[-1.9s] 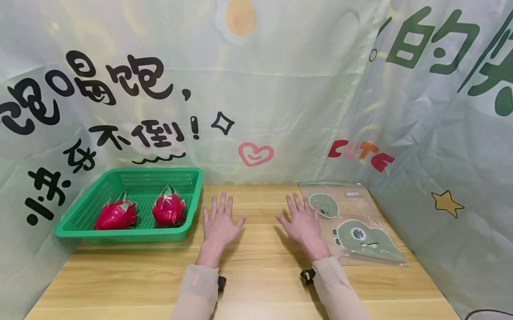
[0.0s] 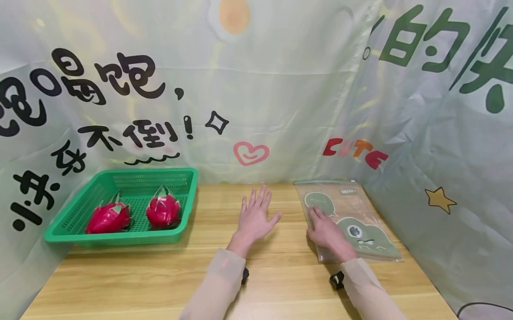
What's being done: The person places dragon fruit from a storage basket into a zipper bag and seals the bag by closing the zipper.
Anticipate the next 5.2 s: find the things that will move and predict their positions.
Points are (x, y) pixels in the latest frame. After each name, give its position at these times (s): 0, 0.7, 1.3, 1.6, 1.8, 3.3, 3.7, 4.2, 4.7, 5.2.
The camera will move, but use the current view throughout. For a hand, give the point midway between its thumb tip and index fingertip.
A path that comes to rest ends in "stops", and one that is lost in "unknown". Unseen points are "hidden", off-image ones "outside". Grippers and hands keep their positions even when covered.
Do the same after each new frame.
clear zipper bag with green dinosaur print: (346, 220) (337, 220) (325, 223) (317, 225) (313, 225) (284, 229) (282, 226) (283, 230) (284, 234) (280, 245)
left hand: (280, 202) (286, 203) (278, 199) (269, 198) (266, 198) (255, 187) (257, 189) (261, 194) (263, 194) (247, 193)
right hand: (315, 218) (314, 217) (304, 222) (297, 227) (294, 229) (293, 188) (289, 171) (282, 170) (283, 174) (270, 188)

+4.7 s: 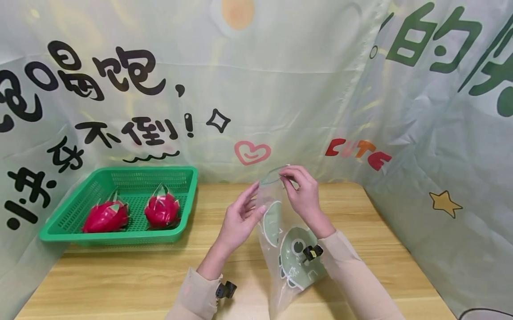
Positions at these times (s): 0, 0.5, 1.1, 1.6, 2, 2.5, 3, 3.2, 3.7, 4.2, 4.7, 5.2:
clear zipper bag with green dinosaur print: (286, 236) (282, 249) (270, 257) (276, 250) (281, 248) (281, 247) (279, 242) (281, 240) (282, 234) (276, 229) (275, 232) (277, 234)
left hand: (265, 195) (248, 194) (244, 204) (251, 203) (257, 205) (258, 205) (255, 206) (251, 207) (234, 207) (224, 209) (233, 210) (238, 213)
right hand: (285, 175) (272, 189) (251, 208) (257, 197) (256, 204) (262, 206) (273, 208) (276, 209) (299, 211) (307, 207) (283, 207) (271, 211)

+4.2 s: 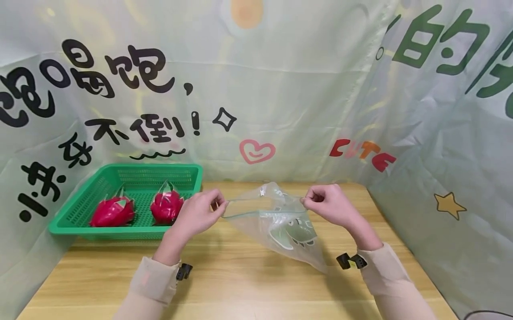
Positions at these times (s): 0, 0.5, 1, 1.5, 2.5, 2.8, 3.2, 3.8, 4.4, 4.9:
pink dragon fruit: (167, 205) (167, 205) (167, 205) (167, 205) (167, 205) (167, 205) (171, 205) (171, 205) (170, 196) (171, 189)
left hand: (229, 207) (237, 207) (243, 211) (229, 197) (179, 185) (182, 191) (182, 197) (182, 198) (177, 187) (177, 181)
right hand: (311, 206) (288, 205) (275, 209) stops

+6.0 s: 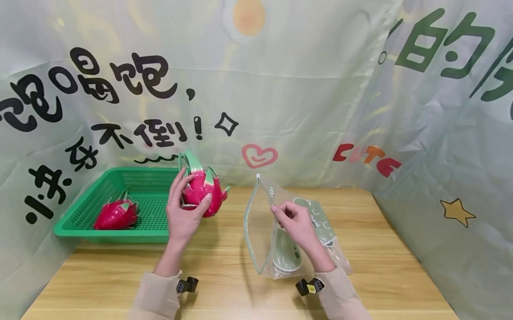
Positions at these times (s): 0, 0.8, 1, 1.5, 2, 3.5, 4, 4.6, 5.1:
pink dragon fruit: (202, 192) (236, 199) (241, 200) (245, 200) (254, 204) (257, 206) (257, 208) stops
left hand: (206, 185) (241, 197) (246, 198) (249, 198) (256, 201) (261, 206) stops
right hand: (278, 215) (279, 214) (278, 214) (277, 214) (279, 214) (287, 204) stops

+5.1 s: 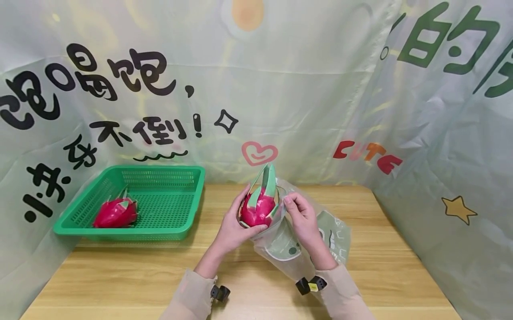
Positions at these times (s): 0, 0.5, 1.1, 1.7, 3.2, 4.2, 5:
clear zipper bag with green dinosaur print: (300, 236) (300, 237) (302, 233) (303, 218) (293, 215) (296, 237) (290, 233)
pink dragon fruit: (259, 209) (261, 214) (261, 223) (264, 230) (257, 215) (270, 231) (268, 224)
left hand: (262, 206) (253, 199) (254, 202) (259, 211) (259, 209) (258, 209) (248, 214)
right hand: (288, 203) (291, 202) (282, 206) (282, 204) (279, 205) (290, 198) (298, 196)

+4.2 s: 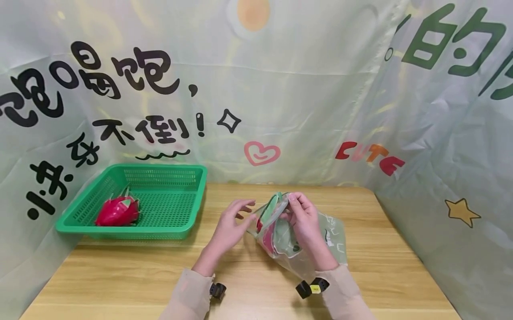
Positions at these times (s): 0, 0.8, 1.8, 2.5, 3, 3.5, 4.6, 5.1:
clear zipper bag with green dinosaur print: (298, 237) (292, 233) (273, 226) (279, 218) (277, 220) (288, 225) (283, 226) (283, 225)
pink dragon fruit: (273, 231) (270, 225) (259, 219) (266, 236) (263, 237) (274, 244) stops
left hand: (260, 210) (250, 214) (241, 188) (246, 166) (243, 170) (254, 182) (210, 183) (170, 181)
right hand: (293, 198) (301, 196) (315, 193) (333, 189) (341, 189) (344, 187) (319, 192) (319, 191)

